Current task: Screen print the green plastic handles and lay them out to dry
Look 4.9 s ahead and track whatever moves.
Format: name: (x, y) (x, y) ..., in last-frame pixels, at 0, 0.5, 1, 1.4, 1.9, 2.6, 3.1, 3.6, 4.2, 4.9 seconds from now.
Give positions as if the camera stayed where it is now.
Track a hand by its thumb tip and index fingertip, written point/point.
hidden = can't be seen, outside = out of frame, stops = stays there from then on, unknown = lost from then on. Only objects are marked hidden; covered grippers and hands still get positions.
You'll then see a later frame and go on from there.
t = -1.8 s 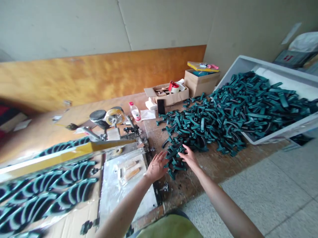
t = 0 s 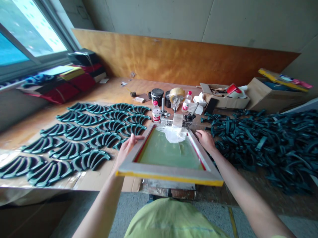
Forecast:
screen printing frame: (169, 152) (166, 161) (167, 159) (166, 162) (171, 142) (172, 114) (172, 114) (169, 154) (166, 160) (167, 162)
small wooden squeegee: (177, 120) (176, 131) (177, 147) (176, 147) (177, 120) (177, 120) (177, 120) (177, 120) (175, 144) (176, 128)
green plastic handle: hidden hidden hidden hidden hidden (132, 156) (131, 166) stops
green plastic handle: hidden hidden hidden hidden hidden (209, 170) (181, 145) hidden hidden hidden
left hand: (136, 136)/(143, 139) (146, 155)/(145, 150) (146, 156)/(146, 151) (146, 155)/(145, 151) (131, 129)/(142, 131) (143, 158)/(141, 168) unknown
right hand: (194, 133)/(192, 130) (178, 134)/(178, 133) (182, 149)/(177, 151) (178, 149)/(174, 149) (193, 125)/(193, 122) (200, 154)/(195, 150) (186, 148)/(183, 144) unknown

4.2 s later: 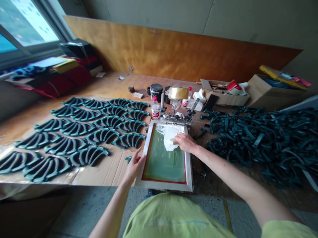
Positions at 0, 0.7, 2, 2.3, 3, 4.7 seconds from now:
screen printing frame: (166, 156) (167, 158) (168, 108) (168, 108) hidden (171, 133)
small wooden squeegee: (175, 140) (176, 124) hidden hidden (178, 117) (178, 117)
green plastic handle: hidden hidden (211, 147) (189, 141) hidden (116, 170)
left hand: (145, 155)/(142, 149) (143, 152)/(141, 146) (127, 165)/(123, 177) (132, 145)/(129, 152) unknown
right hand: (178, 141)/(176, 142) (176, 129)/(173, 119) (214, 149)/(211, 142) (195, 139)/(193, 141) unknown

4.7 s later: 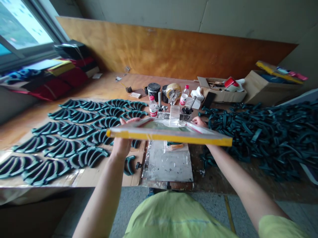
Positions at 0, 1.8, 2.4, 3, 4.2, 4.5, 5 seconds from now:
screen printing frame: (168, 131) (166, 148) (165, 154) (165, 155) (174, 108) stops
small wooden squeegee: (174, 113) (174, 113) (172, 137) (175, 140) hidden hidden hidden
green plastic handle: hidden hidden hidden hidden (136, 159) (109, 176) (109, 174)
left hand: (123, 119)/(139, 121) (132, 135)/(141, 136) (143, 152)/(141, 148) (143, 152)/(141, 148) (139, 160)/(143, 166) (114, 175)/(116, 184) (123, 122)/(130, 124)
right hand: (189, 123)/(189, 120) (189, 134)/(185, 133) (176, 137)/(174, 138) (176, 141)/(171, 140) (180, 149)/(174, 149) (207, 143)/(202, 142) (180, 142)/(176, 140)

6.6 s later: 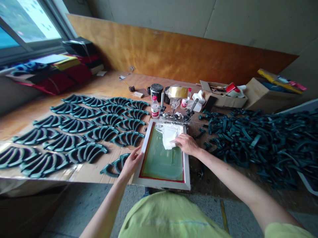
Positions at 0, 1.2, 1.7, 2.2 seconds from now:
screen printing frame: (163, 155) (185, 108) stops
green plastic handle: hidden (151, 157) (100, 180) hidden
left hand: (143, 152)/(141, 147) (150, 156)/(152, 163) (101, 178)/(108, 187) unknown
right hand: (176, 142)/(173, 141) (171, 157)/(166, 157) (207, 149)/(203, 149) (179, 145)/(179, 143)

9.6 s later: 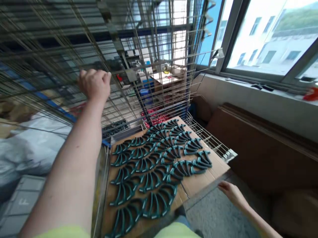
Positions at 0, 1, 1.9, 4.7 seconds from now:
cardboard sheet with green handles: (157, 172) (161, 166) (153, 162) (153, 162)
wire drying rack shelf: hidden (137, 154) (157, 167) (205, 141)
bare brown cardboard sheet: (258, 159) (258, 159) (258, 159) (279, 142)
right hand: (217, 187)/(218, 189) (168, 188)/(166, 189) (213, 160)/(217, 163) (268, 143)/(265, 142)

